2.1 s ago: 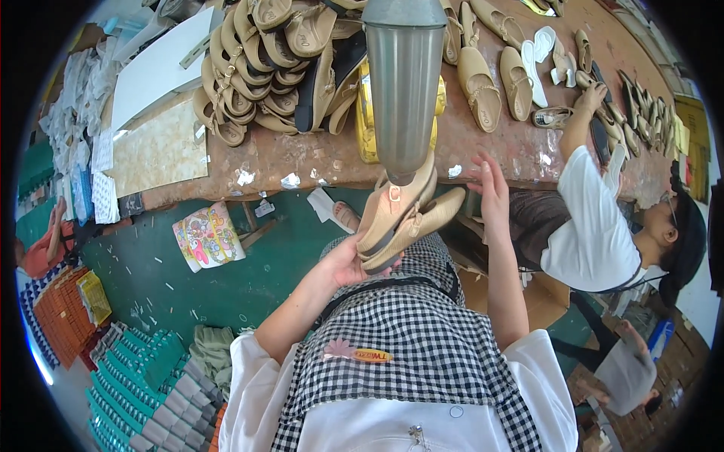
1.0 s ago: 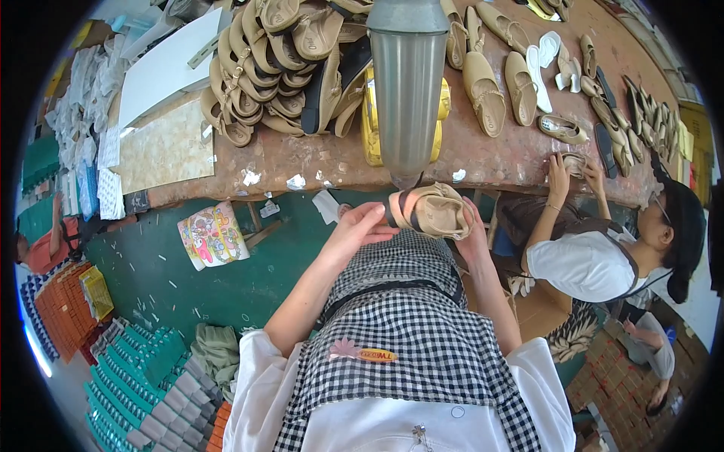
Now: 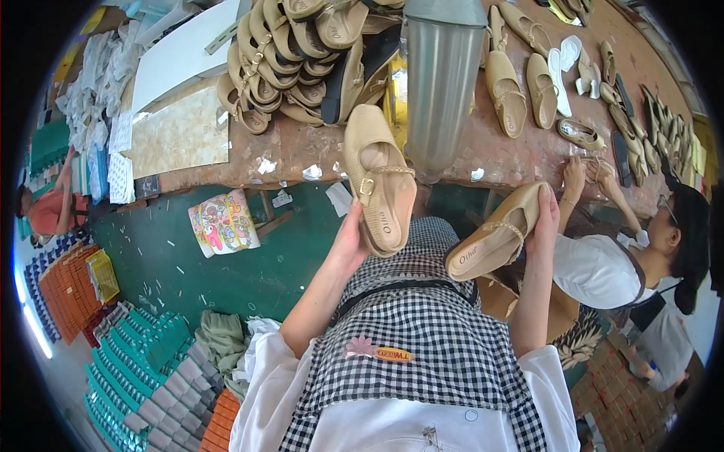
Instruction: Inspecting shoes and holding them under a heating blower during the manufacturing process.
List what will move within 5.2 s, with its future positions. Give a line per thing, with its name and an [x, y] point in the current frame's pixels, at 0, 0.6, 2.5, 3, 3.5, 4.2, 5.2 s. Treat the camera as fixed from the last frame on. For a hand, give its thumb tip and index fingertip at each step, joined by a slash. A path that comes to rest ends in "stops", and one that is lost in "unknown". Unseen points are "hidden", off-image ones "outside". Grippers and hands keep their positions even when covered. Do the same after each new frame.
beige strapped mule shoe: [496, 233] [495, 241] [541, 243] [409, 234] outside [310, 19] hidden
beige strapped mule shoe: [379, 176] [358, 157] [512, 228] [392, 224] outside [270, 13] hidden
beige strapped mule shoe: [369, 220] [365, 188] [368, 153] [380, 222] outside [250, 17] hidden
beige strapped mule shoe: [541, 90] [541, 90] [541, 90] [541, 90] [541, 90] [541, 95] [454, 210]
beige strapped mule shoe: [506, 93] [506, 93] [506, 93] [506, 93] [506, 93] [506, 93] [439, 218]
left hand: [355, 198]/[376, 192] [350, 177]/[371, 160] [328, 174]/[356, 157] [389, 253]/[382, 220] [311, 2]/outside [271, 190]/[267, 183] [440, 246]/[434, 222]
right hand: [546, 186]/[535, 181] [545, 196]/[533, 188] [560, 208]/[545, 188] [429, 203]/[440, 183] [484, 168]/[487, 156] [543, 118]/[544, 117] [499, 149]/[507, 139]

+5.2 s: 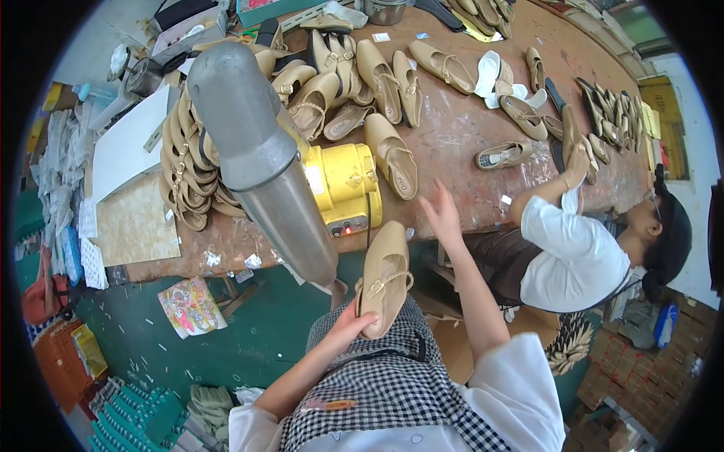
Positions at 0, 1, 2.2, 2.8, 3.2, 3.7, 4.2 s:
beige strapped mule shoe: [384, 278] [372, 333] [387, 295] [333, 285] [309, 267] [358, 300] [399, 250]
beige strapped mule shoe: [366, 292] [361, 304] [366, 282] [352, 292] [329, 280] [332, 290] [298, 270]
beige strapped mule shoe: [391, 155] [332, 333] [338, 292] [355, 290] [340, 294] [313, 315] [291, 314]
left hand: [379, 311]/[372, 287] [342, 360]/[351, 320] [288, 285]/[310, 269] [332, 304]/[340, 296] [316, 292]/[341, 288] [331, 323]/[311, 294] [276, 290]/[292, 280]
right hand: [428, 201]/[437, 187] [427, 276]/[411, 255] [425, 258]/[413, 250] [417, 237]/[410, 226] [426, 254]/[416, 248] [365, 257]/[359, 244] [433, 221]/[422, 215]

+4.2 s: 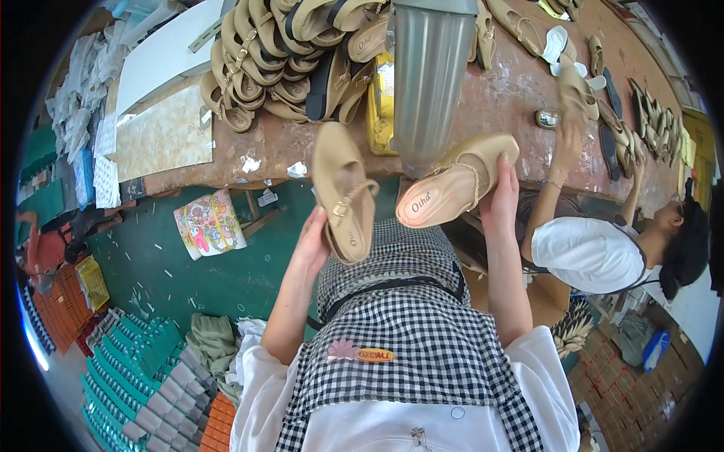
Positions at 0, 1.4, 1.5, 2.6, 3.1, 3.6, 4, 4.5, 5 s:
beige strapped mule shoe: [457, 181] [502, 215] [504, 215] [515, 224] [235, 53] outside outside outside hidden
beige strapped mule shoe: [343, 190] [370, 167] [369, 166] [470, 230] [244, 77] [272, 19] [274, 22] hidden hidden
beige strapped mule shoe: [336, 232] [377, 191] [376, 190] [379, 161] [267, 73] hidden hidden hidden hidden
beige strapped mule shoe: [575, 93] [575, 93] [575, 93] [575, 93] [575, 93] [515, 47] [515, 26] [450, 178] [387, 215]
beige strapped mule shoe: [517, 27] [517, 27] [517, 27] [517, 27] [517, 27] [517, 27] [506, 29] [487, 68] [457, 126]
left hand: [323, 204]/[339, 197] [350, 186]/[365, 177] [350, 185]/[365, 176] [370, 181]/[363, 159] [222, 109]/[208, 93] outside [236, 148]/[233, 138] [428, 240]/[411, 207] [316, 202]/[343, 200]
right hand: [502, 156]/[489, 150] [549, 207]/[534, 193] [550, 207]/[535, 193] [543, 204]/[540, 193] [503, 142]/[504, 130] [521, 72]/[519, 66] [524, 48]/[523, 44] [450, 234]/[450, 224] [448, 202]/[436, 192]

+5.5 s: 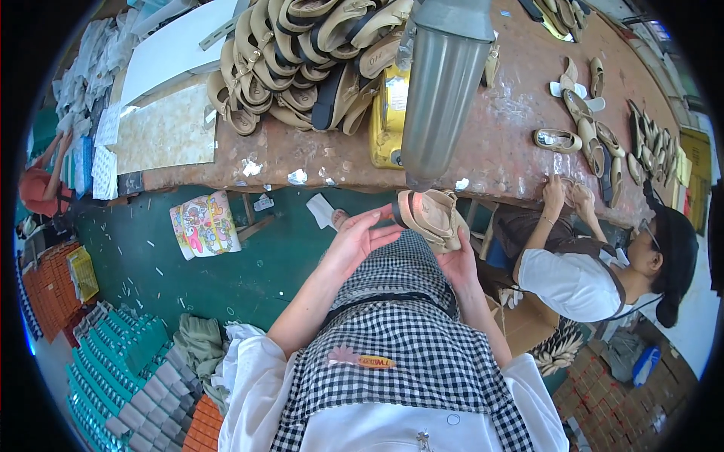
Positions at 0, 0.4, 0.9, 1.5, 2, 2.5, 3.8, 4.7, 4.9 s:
beige strapped mule shoe: [432, 219] [399, 250] [418, 183] [466, 242] [449, 241] [275, 181] [280, 27] stops
beige strapped mule shoe: [414, 215] [365, 199] [284, 175] [354, 162] [367, 198] [287, 205] [246, 32] stops
beige strapped mule shoe: [468, 42] [468, 42] [468, 42] [468, 42] [468, 42] [468, 42] outside outside hidden
beige strapped mule shoe: [492, 62] [492, 62] [492, 62] [492, 62] [492, 62] [492, 62] [492, 62] [458, 180] [428, 196]
left hand: [375, 211]/[391, 208] [376, 235]/[386, 245] [255, 199]/[274, 180] [308, 173]/[344, 160] [334, 188]/[358, 185] [274, 216]/[262, 193] [195, 82]/[207, 82] [415, 232]/[412, 215] [379, 244]/[380, 229]
right hand: [463, 228]/[446, 218] [437, 201]/[428, 196] [474, 153]/[464, 150] [510, 202]/[500, 199] [493, 198]/[481, 192] [483, 159]/[476, 150] [422, 2]/outside [455, 199]/[452, 185] [451, 207]/[443, 199]

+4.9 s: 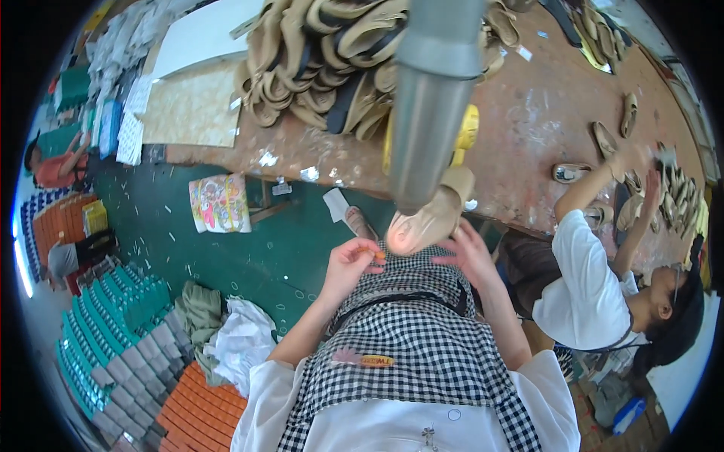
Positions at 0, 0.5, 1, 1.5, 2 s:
beige strapped mule shoe: [430, 215] [418, 204] [384, 221] [430, 238] [361, 227]
left hand: [373, 254]/[377, 239] [388, 208]/[392, 209] [340, 220]/[349, 203] [380, 228]/[399, 220] [356, 235]/[364, 220]
right hand: [450, 230]/[446, 220] [430, 205]/[431, 200] [453, 223]/[451, 207] [441, 261]/[432, 253] [436, 209]/[425, 202]

